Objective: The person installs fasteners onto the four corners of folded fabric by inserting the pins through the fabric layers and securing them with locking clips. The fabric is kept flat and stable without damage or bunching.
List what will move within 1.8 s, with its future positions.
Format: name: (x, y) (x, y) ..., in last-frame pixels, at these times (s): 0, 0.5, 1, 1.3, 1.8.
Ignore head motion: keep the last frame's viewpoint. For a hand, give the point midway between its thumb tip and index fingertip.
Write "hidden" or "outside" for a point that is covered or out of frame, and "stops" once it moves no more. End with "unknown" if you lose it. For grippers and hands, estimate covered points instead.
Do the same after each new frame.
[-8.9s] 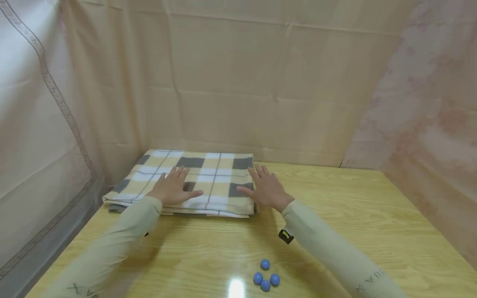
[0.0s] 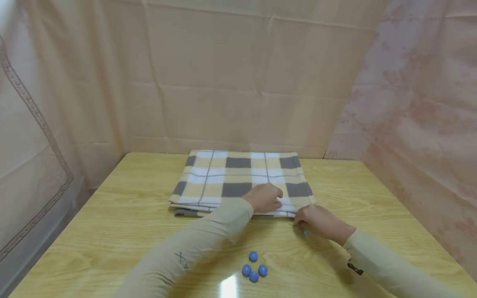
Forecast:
small fastener pin: hidden (310, 218) (316, 207) (317, 205) (320, 200)
left hand: (281, 202) (292, 205) (302, 212) (303, 214) (306, 202)
right hand: (299, 226) (312, 219) (319, 210) (320, 208) (322, 202)

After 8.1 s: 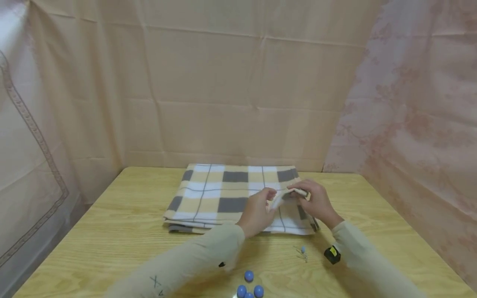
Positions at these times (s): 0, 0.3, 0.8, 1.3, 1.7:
round blue locking clip: (249, 276) (249, 276) (251, 275) (262, 227) (269, 190)
left hand: (278, 202) (268, 254) (255, 276) (264, 227) (270, 189)

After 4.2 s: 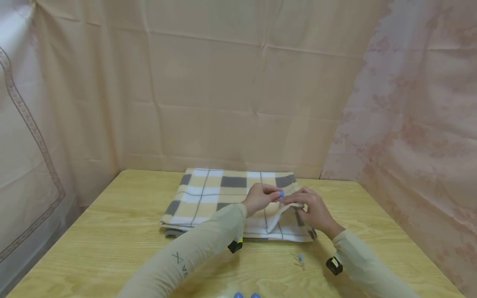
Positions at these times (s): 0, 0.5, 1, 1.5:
left hand: (282, 193) (287, 194) (292, 206) (284, 193)
right hand: (290, 204) (287, 204) (292, 197) (303, 194)

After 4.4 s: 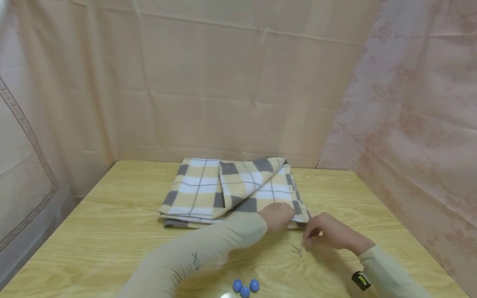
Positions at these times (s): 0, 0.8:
blue-headed fastener pin: (306, 242) (289, 194)
left hand: (290, 222) (274, 185)
right hand: (307, 241) (290, 195)

